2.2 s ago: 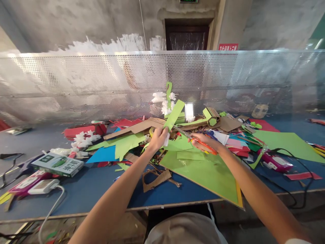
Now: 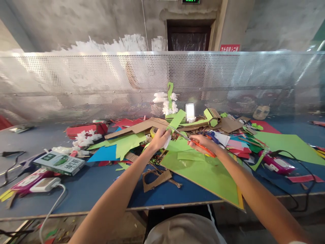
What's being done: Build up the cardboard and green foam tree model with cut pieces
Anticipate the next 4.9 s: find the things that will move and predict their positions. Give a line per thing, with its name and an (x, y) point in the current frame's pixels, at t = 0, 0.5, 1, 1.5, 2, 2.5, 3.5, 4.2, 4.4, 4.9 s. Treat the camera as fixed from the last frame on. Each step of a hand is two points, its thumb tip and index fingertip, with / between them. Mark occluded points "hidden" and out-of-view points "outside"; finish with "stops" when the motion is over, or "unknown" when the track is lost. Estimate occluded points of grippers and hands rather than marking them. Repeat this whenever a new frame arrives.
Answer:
scissors with red and yellow handles: (196, 142) (194, 143) (205, 151) (209, 151) (209, 155) stops
green rectangular strip: (177, 120) (175, 122) (174, 124) (175, 124) (182, 120) (184, 136) (184, 136) hidden hidden hidden
green rectangular strip: (191, 156) (191, 156) (191, 156) (191, 156) (191, 156) (185, 158) hidden (181, 139) (181, 139) (182, 136)
irregular green offcut: (179, 145) (179, 145) (179, 145) (179, 145) (179, 145) (169, 146) (160, 127) stops
small white paper piece: (167, 142) (165, 143) (166, 136) (167, 130) (168, 122) (159, 120) (145, 116) (162, 134) (165, 138) (167, 135)
right hand: (186, 144)/(189, 146) (185, 144)/(189, 146) (197, 158)/(200, 151) (207, 153)/(206, 148) (187, 138)/(187, 126) (191, 158)/(188, 155) (180, 148)/(176, 148) (177, 142)/(172, 139) (177, 143)/(171, 140) (181, 140)/(174, 136)

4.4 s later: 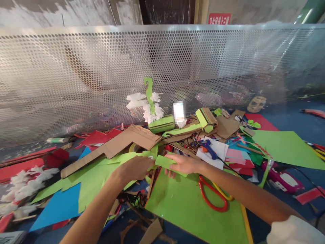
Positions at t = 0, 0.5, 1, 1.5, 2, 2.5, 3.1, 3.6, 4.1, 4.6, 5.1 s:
green rectangular strip: (170, 165) (172, 159) (172, 159) (174, 160) (174, 159) (174, 153) (176, 147) (176, 148) (180, 159) (184, 153) (182, 156)
irregular green offcut: (137, 155) (135, 155) (142, 159) (139, 156) (138, 154) (145, 156) (136, 159) stops
small white paper piece: (151, 158) (152, 155) hidden hidden hidden hidden (158, 168) (162, 173) (166, 178) (166, 180) (166, 182)
left hand: (145, 171)/(151, 170) (152, 166)/(153, 167) (134, 174)/(139, 173) (137, 173)/(137, 166) (137, 166)/(141, 167) (137, 163)/(135, 167) (171, 150)/(165, 158) (173, 153)/(167, 157) (184, 166)/(175, 171) (183, 171)/(175, 167) (184, 166)/(172, 172)
right hand: (166, 170)/(158, 165) (170, 164)/(161, 157) (171, 163)/(163, 150) (170, 164)/(162, 151) (169, 163)/(163, 150) (168, 153)/(166, 156) (172, 144)/(168, 143) (170, 144)/(165, 144) (174, 140)/(174, 135) (179, 134)/(180, 132) (176, 139)/(177, 136)

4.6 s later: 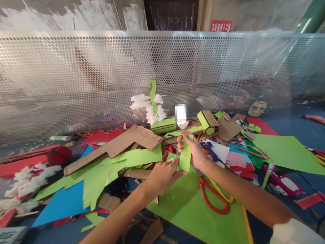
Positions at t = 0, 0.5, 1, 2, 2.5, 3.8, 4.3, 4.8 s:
green rectangular strip: (172, 159) (173, 158) hidden hidden hidden (183, 183) stops
green rectangular strip: (186, 154) (184, 157) (182, 160) (175, 153) (171, 166) (168, 184) stops
left hand: (184, 172)/(176, 168) (186, 167)/(174, 172) (184, 168)/(170, 172) (178, 160)/(168, 165) (173, 158)/(162, 163) (170, 166)/(166, 168) (171, 167)/(166, 168) (170, 165)/(166, 166)
right hand: (182, 135)/(183, 134) (179, 140)/(179, 137) (176, 144)/(175, 139) (172, 148)/(172, 143) (169, 165)/(173, 160) unknown

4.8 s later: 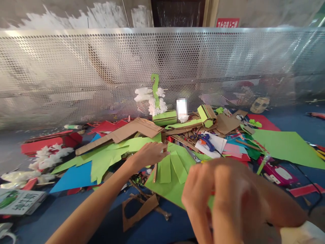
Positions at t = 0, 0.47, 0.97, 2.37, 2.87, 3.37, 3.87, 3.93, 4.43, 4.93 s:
cardboard and green foam model: (207, 115) (208, 115) (210, 113) (157, 133) (154, 137) (155, 137) (152, 137) (152, 137) (153, 141) (153, 140)
blue hot glue gun: (207, 140) (207, 140) (207, 140) (207, 140) (206, 137) (204, 124) (183, 125) (183, 126) stops
left hand: (168, 151)/(164, 153) (193, 126)/(188, 122) (199, 122)/(197, 117) (154, 140)/(161, 136) (149, 143)/(154, 141) (149, 146)/(150, 146) (146, 147)/(150, 143) (146, 147)/(151, 143) (147, 149)/(154, 139) (146, 148)/(154, 139)

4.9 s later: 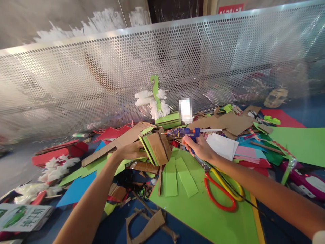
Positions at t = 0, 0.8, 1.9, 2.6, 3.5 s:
blue hot glue gun: (188, 134) hidden (188, 135) (190, 133) (189, 140)
left hand: (149, 155)/(157, 144) (150, 155)/(157, 146) (149, 155)/(156, 148) (144, 158)/(152, 151) (142, 158)/(147, 156)

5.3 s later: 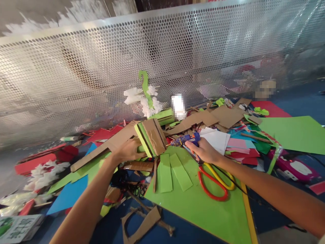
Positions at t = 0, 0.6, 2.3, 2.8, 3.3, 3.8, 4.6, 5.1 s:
blue hot glue gun: (189, 140) (190, 140) (189, 133) (191, 131) (187, 139) (184, 131) stops
right hand: (184, 142)/(192, 151) (185, 142)/(193, 152) (185, 135)/(188, 147) (186, 133)/(189, 144) (183, 142)/(191, 151) (178, 133)/(184, 145) (178, 136)/(186, 145) (178, 134)/(187, 145)

